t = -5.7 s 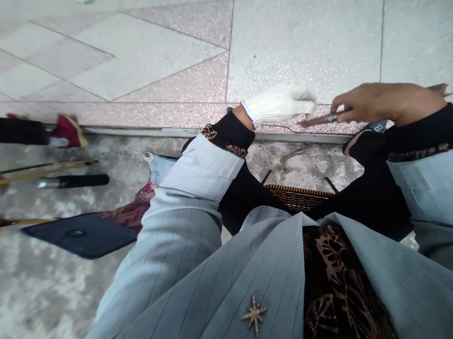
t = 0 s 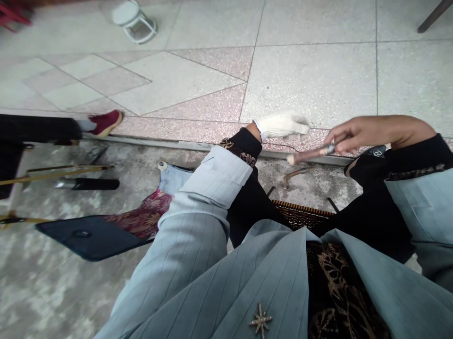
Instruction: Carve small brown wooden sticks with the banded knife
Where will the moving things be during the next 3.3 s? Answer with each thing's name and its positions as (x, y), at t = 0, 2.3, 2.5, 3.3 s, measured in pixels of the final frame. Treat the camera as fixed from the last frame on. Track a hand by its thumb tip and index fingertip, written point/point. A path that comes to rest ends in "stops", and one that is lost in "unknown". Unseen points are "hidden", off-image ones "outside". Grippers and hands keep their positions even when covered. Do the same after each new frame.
brown wooden stick wrapped with wire: (331, 149) hidden (338, 104) (325, 159)
left hand: (309, 137)/(308, 140) (312, 147)/(308, 152) (312, 126)/(309, 135) (306, 133)/(302, 138)

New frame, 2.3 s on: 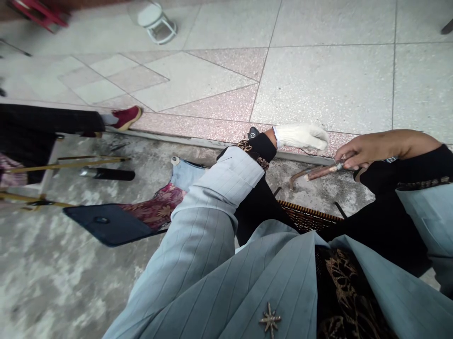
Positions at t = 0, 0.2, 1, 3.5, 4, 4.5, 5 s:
brown wooden stick wrapped with wire: hidden (358, 106) (339, 161) (346, 117) (350, 110) (339, 147) (348, 114)
left hand: (326, 149)/(321, 153) (327, 128)/(324, 136) (320, 134)/(316, 139) (325, 126)/(323, 135) (330, 150)/(324, 160) (322, 123)/(319, 132) (330, 141)/(325, 147)

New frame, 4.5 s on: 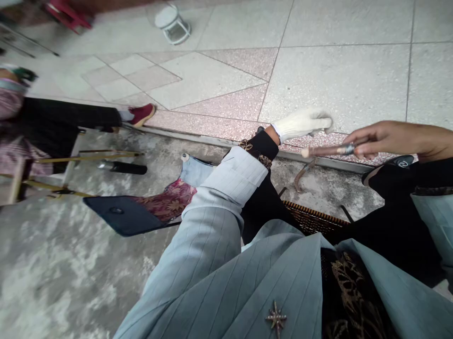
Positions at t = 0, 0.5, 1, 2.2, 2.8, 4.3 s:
brown wooden stick wrapped with wire: (350, 149) (360, 115) (363, 122) (392, 95) (436, 59) (386, 88)
left hand: (334, 124)/(330, 133) (341, 142)/(336, 148) (339, 132)/(335, 139) (355, 129)/(356, 136) (351, 117)/(344, 134) (349, 117)/(351, 123)
right hand: (353, 158)/(345, 151) (362, 121)/(362, 117) (361, 128)/(358, 125) (389, 101)/(383, 101) (434, 65)/(425, 72) (368, 101)/(379, 88)

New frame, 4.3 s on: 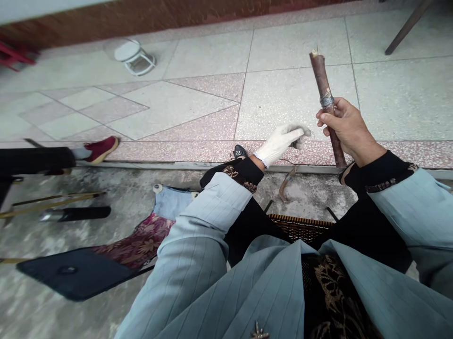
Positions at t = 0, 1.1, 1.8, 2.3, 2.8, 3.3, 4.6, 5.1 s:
brown wooden stick wrapped with wire: (328, 106) (323, 117) (345, 101) (395, 80) (435, 83) (441, 96) (334, 128) (325, 166)
left hand: (306, 131)/(309, 136) (300, 131)/(299, 127) (302, 130)/(306, 132) (294, 141)/(297, 142) (276, 139)/(278, 141) (259, 149)/(259, 150) (300, 147)/(302, 151) (305, 149)/(305, 154)
right hand: (317, 118)/(323, 107) (313, 130)/(319, 120) (329, 109)/(338, 105) (374, 85)/(385, 83) (430, 72)/(444, 72) outside (325, 123)/(328, 122) (328, 172)/(321, 172)

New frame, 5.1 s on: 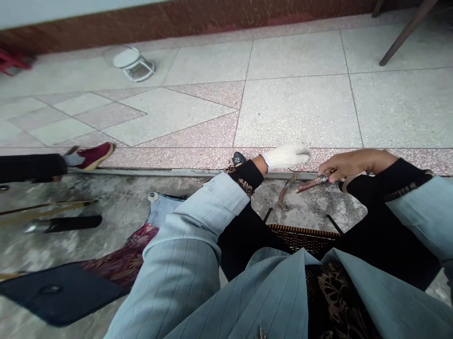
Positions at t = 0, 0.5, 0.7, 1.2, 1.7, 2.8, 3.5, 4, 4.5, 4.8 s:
brown wooden stick wrapped with wire: (328, 176) (348, 122) (355, 115) (358, 125) (332, 171) (334, 182) (350, 117) (345, 122) (349, 122) (339, 129)
left hand: (307, 159)/(307, 163) (316, 147)/(318, 157) (316, 146)/(319, 156) (312, 148)/(307, 148) (308, 142)/(305, 140) (316, 168)/(315, 172) (319, 142)/(322, 151) (323, 146)/(322, 150) (320, 149)/(321, 154) (323, 155)/(321, 161)
right hand: (331, 182)/(324, 182) (342, 119)/(344, 119) (350, 111)/(349, 111) (348, 116)/(349, 120) (334, 180)/(322, 177) (336, 184)/(331, 184) (345, 122)/(339, 123) (326, 136)/(333, 121) (327, 137)/(337, 123) (320, 145)/(328, 132)

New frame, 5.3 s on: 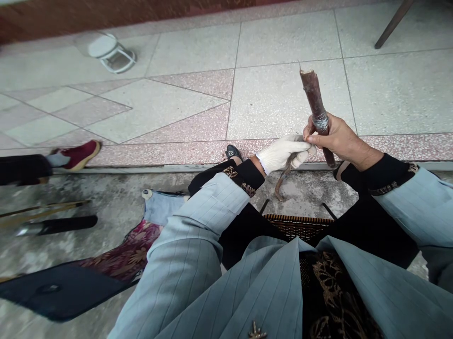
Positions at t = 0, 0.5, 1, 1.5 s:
left hand: (314, 143)/(312, 151) (302, 132)/(305, 134) (298, 128)/(301, 131) (308, 128)/(307, 135)
right hand: (302, 141)/(311, 130) (303, 133)/(307, 124) (299, 134)/(305, 135) (308, 128)/(308, 127)

